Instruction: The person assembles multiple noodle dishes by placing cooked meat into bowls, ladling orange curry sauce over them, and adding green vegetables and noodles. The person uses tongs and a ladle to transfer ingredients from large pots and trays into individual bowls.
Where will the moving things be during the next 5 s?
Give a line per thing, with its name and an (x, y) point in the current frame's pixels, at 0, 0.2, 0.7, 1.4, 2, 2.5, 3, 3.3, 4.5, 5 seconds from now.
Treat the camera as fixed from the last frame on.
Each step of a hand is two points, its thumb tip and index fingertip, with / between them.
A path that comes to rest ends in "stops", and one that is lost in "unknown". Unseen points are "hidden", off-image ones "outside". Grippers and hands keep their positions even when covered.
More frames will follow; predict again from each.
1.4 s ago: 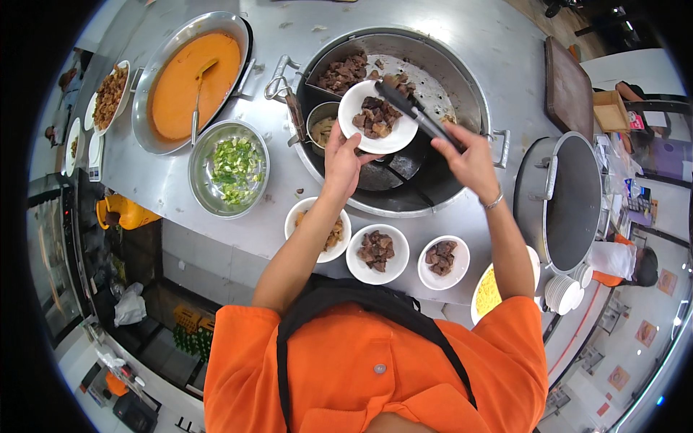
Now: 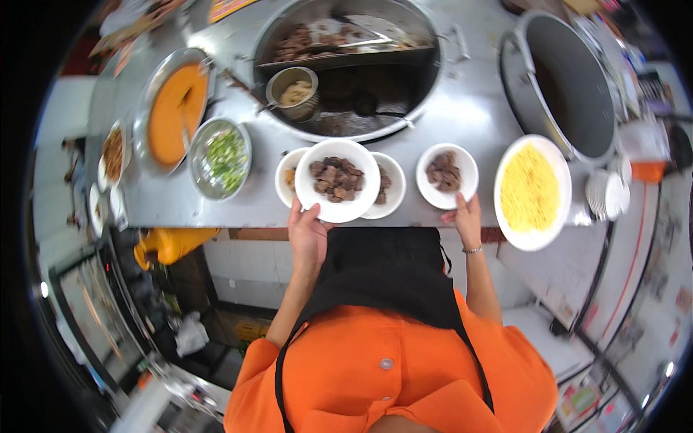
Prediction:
white bowl: (337, 181) (301, 205) (166, 219) (153, 207) stops
white bowl: (447, 175) (453, 189) (210, 208) (177, 200) stops
long metal ladle: (184, 121) (184, 121) (184, 121) (180, 119) (194, 116) (191, 126) (193, 114) (180, 141) (180, 134) (187, 115)
left hand: (318, 205)/(307, 183) (295, 229)/(283, 209) (173, 231)/(169, 224) (221, 262)/(224, 259) (145, 214)/(150, 221) stops
right hand: (460, 194)/(459, 193) (475, 203)/(473, 196) (239, 196)/(240, 191) (193, 135)/(198, 130) (205, 126)/(216, 125) (199, 131)/(210, 128) (203, 117)/(210, 115) (189, 140)/(198, 138) (189, 136)/(198, 132) (194, 125)/(204, 121)

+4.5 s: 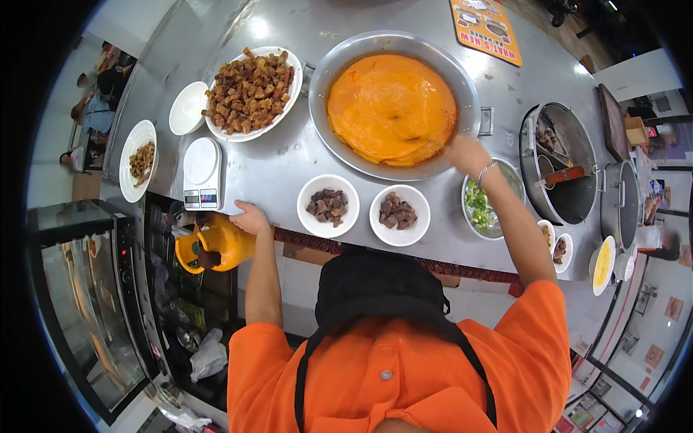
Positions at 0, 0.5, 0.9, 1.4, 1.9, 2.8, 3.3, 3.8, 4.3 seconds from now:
long metal ladle: (427, 137) (427, 119) (425, 112) (406, 121) (402, 135) (403, 143) (404, 154) (429, 141) (429, 140)
right hand: (444, 149)/(450, 151) (434, 136)/(441, 138) (431, 125)/(439, 130) (415, 137)/(422, 137) (412, 142)/(419, 145) (414, 154)/(422, 156) (418, 162)/(425, 163) (439, 160)/(441, 157) (430, 178)/(435, 171)

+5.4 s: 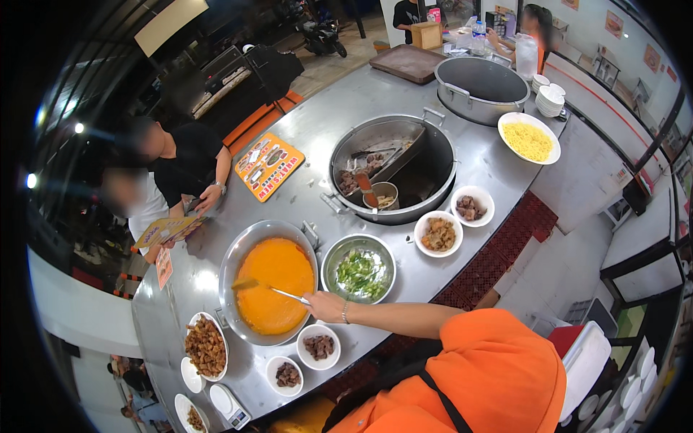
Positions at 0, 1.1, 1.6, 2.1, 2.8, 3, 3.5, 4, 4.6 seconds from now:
white bowl: (318, 346) (318, 346) (318, 346) (318, 346) (311, 352) (278, 358) (261, 333) (267, 296) (267, 295)
long metal ladle: (275, 290) (282, 268) (287, 267) (283, 268) (290, 275) (292, 292) (289, 277) (282, 274) (279, 268)
left hand: (339, 378)/(342, 379) (355, 356)/(358, 356) (359, 361)/(361, 361) (339, 393)/(336, 394) (321, 371)/(310, 365) (292, 377)/(280, 373) (274, 349)/(263, 350) (274, 309)/(264, 308) (274, 311)/(264, 308)
right hand: (307, 310)/(308, 303) (309, 281)/(312, 280) (314, 278)/(323, 278) (311, 276)/(319, 271) (309, 277)/(320, 273) (307, 285)/(318, 286) (307, 268)/(319, 270) (307, 270)/(319, 265) (317, 270)/(314, 261)

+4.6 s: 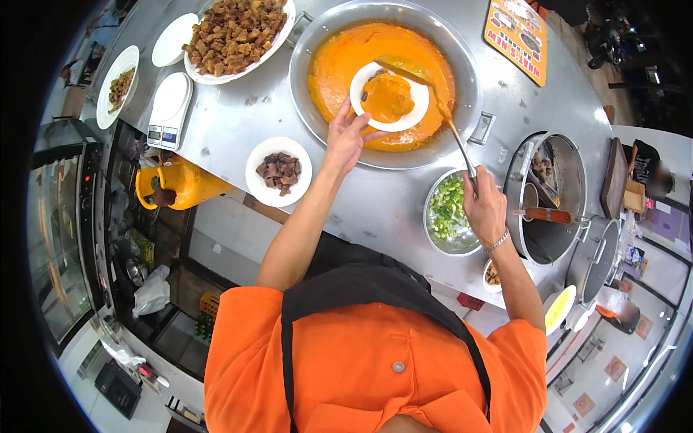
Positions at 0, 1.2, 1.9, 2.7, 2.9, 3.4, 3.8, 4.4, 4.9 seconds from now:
white bowl: (278, 171) (278, 171) (278, 171) (278, 171) (278, 171) (279, 171) (285, 160) (371, 97) (369, 102)
white bowl: (389, 96) (340, 106) (384, 98) (358, 176) (361, 204) (370, 209) stops
long metal ladle: (445, 113) (450, 112) (438, 103) (431, 129) (424, 114) (404, 129) (414, 133) (422, 127) (424, 128)
left hand: (369, 115)/(358, 91) (318, 138)/(307, 114) (361, 114)/(353, 91) (336, 193)/(328, 166) (341, 218)/(335, 192) (269, 198)/(261, 189) (274, 191)/(260, 168) (352, 118)/(341, 93) (347, 123)/(339, 98)
right hand: (466, 178)/(476, 172) (480, 142)/(482, 157) (471, 159)/(480, 152) (466, 159)/(459, 177) (446, 145)/(451, 156) (423, 149)/(431, 163) (441, 157)/(443, 171) (457, 174)/(463, 187) (454, 180)/(464, 172)

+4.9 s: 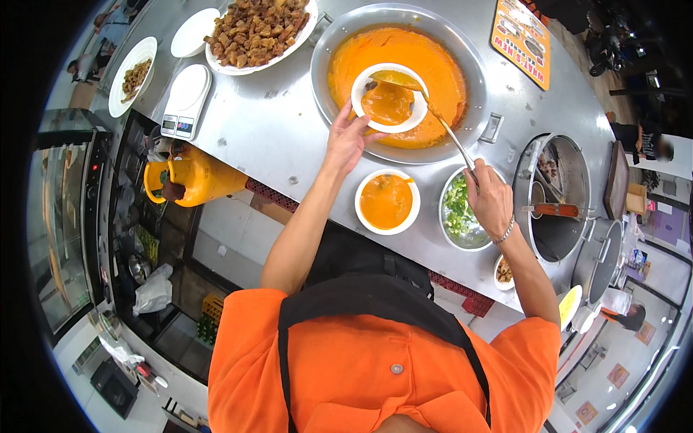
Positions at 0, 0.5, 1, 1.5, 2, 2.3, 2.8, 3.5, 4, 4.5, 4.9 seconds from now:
white bowl: (390, 99) (362, 109) (287, 143) (356, 113) (370, 111) (374, 109) (314, 138) (325, 204) (334, 279) (299, 298) (235, 306)
black-tipped metal tongs: hidden hidden hidden hidden hidden hidden hidden hidden hidden (609, 252) (319, 229)
long metal ladle: (442, 123) (439, 129) (408, 134) (446, 124) (426, 127) (440, 137) (434, 104) (421, 128) stops
left hand: (368, 118)/(359, 95) (341, 133)/(330, 109) (274, 176)/(258, 155) (338, 136)/(329, 113) (350, 131)/(343, 110) (360, 128)/(356, 105) (305, 160)/(301, 139) (294, 237)/(284, 208) (314, 312)/(297, 291) (298, 308)/(282, 291) (248, 312)/(238, 303)
right hand: (470, 174)/(479, 166) (477, 164)/(466, 179) (430, 158)/(436, 171) (482, 161)/(482, 179) (461, 180)/(468, 171) (464, 187)/(468, 179) (444, 136)/(446, 126) (584, 219)/(584, 218) (561, 172)/(559, 169) (612, 262)/(605, 249) (343, 251)/(344, 238)

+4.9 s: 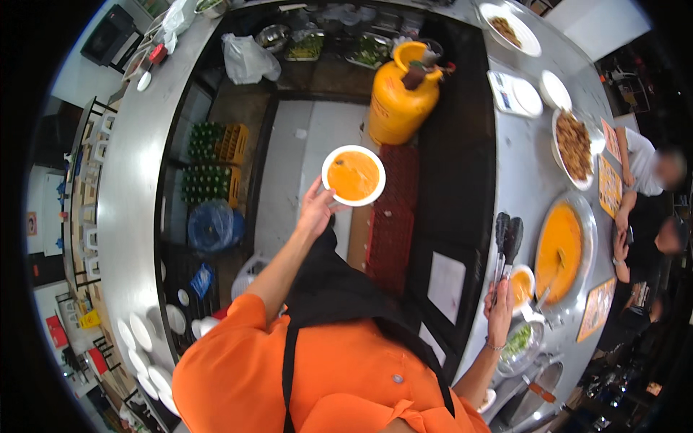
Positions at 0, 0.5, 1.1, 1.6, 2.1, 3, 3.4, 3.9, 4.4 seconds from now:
white bowl: (353, 175) (308, 84) (322, 58) (328, 58) (332, 58) (342, 49) (334, 51) stops
black-tipped metal tongs: (504, 254) (381, 65) (373, 49) (381, 33) (385, 47) (367, 40) (373, 36) (378, 37) (368, 27)
green bok choy leaf: hidden hidden hidden hidden hidden (344, 38) (336, 46) stops
left hand: (333, 192)/(328, 173) (293, 94)/(289, 86) (309, 62)/(308, 59) (314, 63)/(313, 59) (318, 62)/(318, 59) (328, 53)/(329, 50) (321, 56)/(320, 54) (316, 58)/(315, 55) (320, 56)/(320, 53)
right hand: (506, 283)/(495, 276) (385, 73)/(393, 76) (375, 51)/(387, 53) (381, 36)/(389, 37) (385, 48)/(397, 48) (372, 40)/(377, 44) (374, 37)/(381, 40) (381, 38)/(388, 41) (373, 26)/(380, 26)

